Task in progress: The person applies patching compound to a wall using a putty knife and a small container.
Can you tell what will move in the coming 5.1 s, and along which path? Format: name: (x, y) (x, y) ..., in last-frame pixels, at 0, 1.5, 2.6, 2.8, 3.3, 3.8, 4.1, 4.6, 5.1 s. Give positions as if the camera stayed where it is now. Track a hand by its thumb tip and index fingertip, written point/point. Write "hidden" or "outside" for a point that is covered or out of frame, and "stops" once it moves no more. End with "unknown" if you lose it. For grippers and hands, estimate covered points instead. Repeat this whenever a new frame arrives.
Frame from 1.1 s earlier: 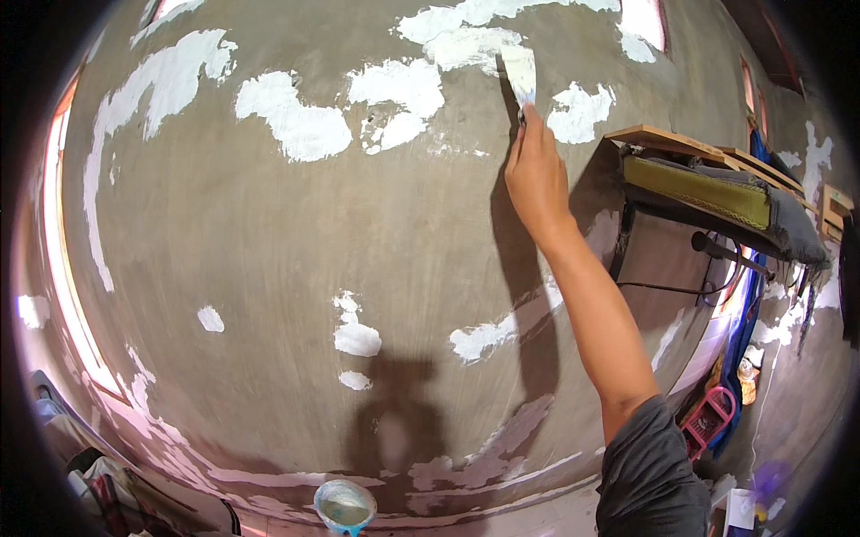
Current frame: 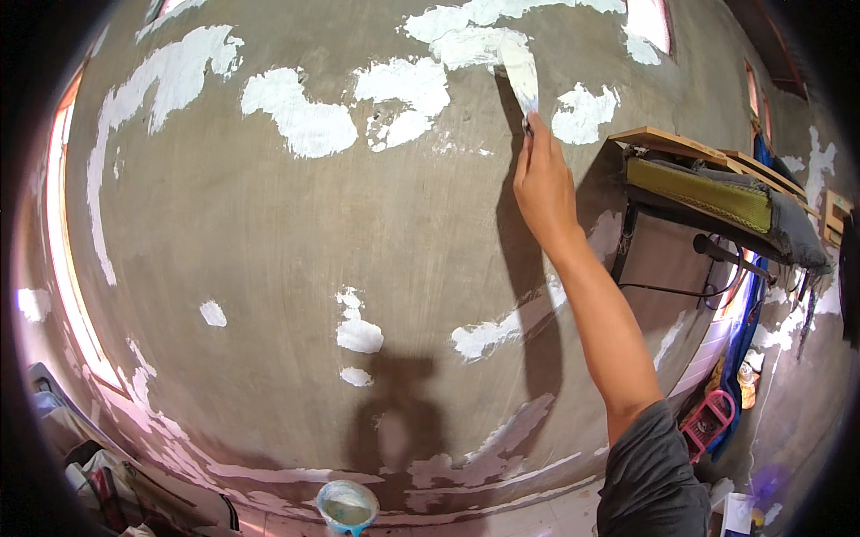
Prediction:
metal putty knife: (523, 87) (522, 136) (396, 495) (396, 488) (407, 483) (443, 403) (487, 199) (493, 143) (486, 152)
left hand: (365, 534)/outside (367, 533)/(370, 536) (359, 520)/(371, 518) (360, 521)/(373, 521) (368, 521)/(375, 524) (358, 528)/(358, 529) (362, 528)/(361, 532) stops
right hand: (524, 143)/(532, 115) (530, 191)/(533, 166) (391, 524)/(399, 516) (393, 525)/(405, 522) (401, 521)/(413, 518) (462, 444)/(463, 422) (505, 264)/(509, 233) (506, 195)/(510, 169) (497, 201)/(502, 177)

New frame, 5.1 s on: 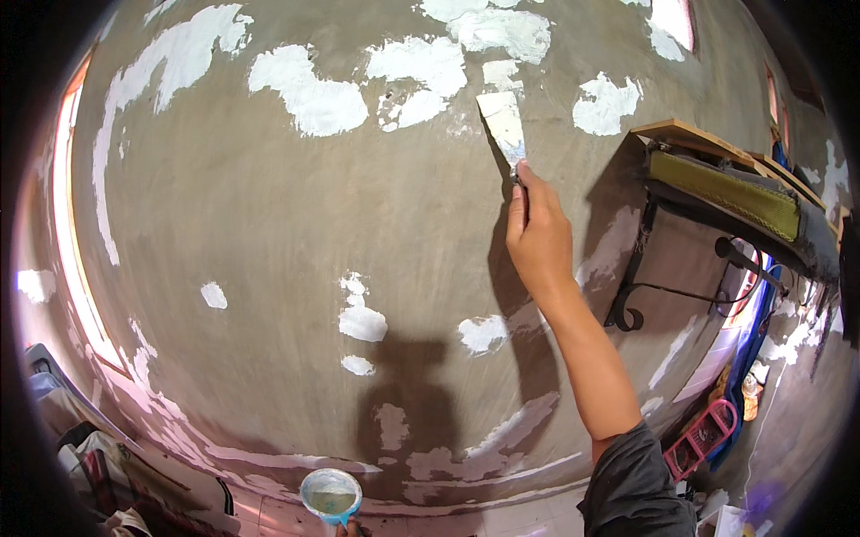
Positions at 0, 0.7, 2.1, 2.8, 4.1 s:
metal putty knife: (508, 137) (498, 119) (542, 88) (543, 110) (550, 84)
right hand: (517, 188)/(524, 163) (509, 180)/(511, 155) (558, 156)/(563, 125) (546, 179)/(548, 148) (551, 152)/(556, 121)

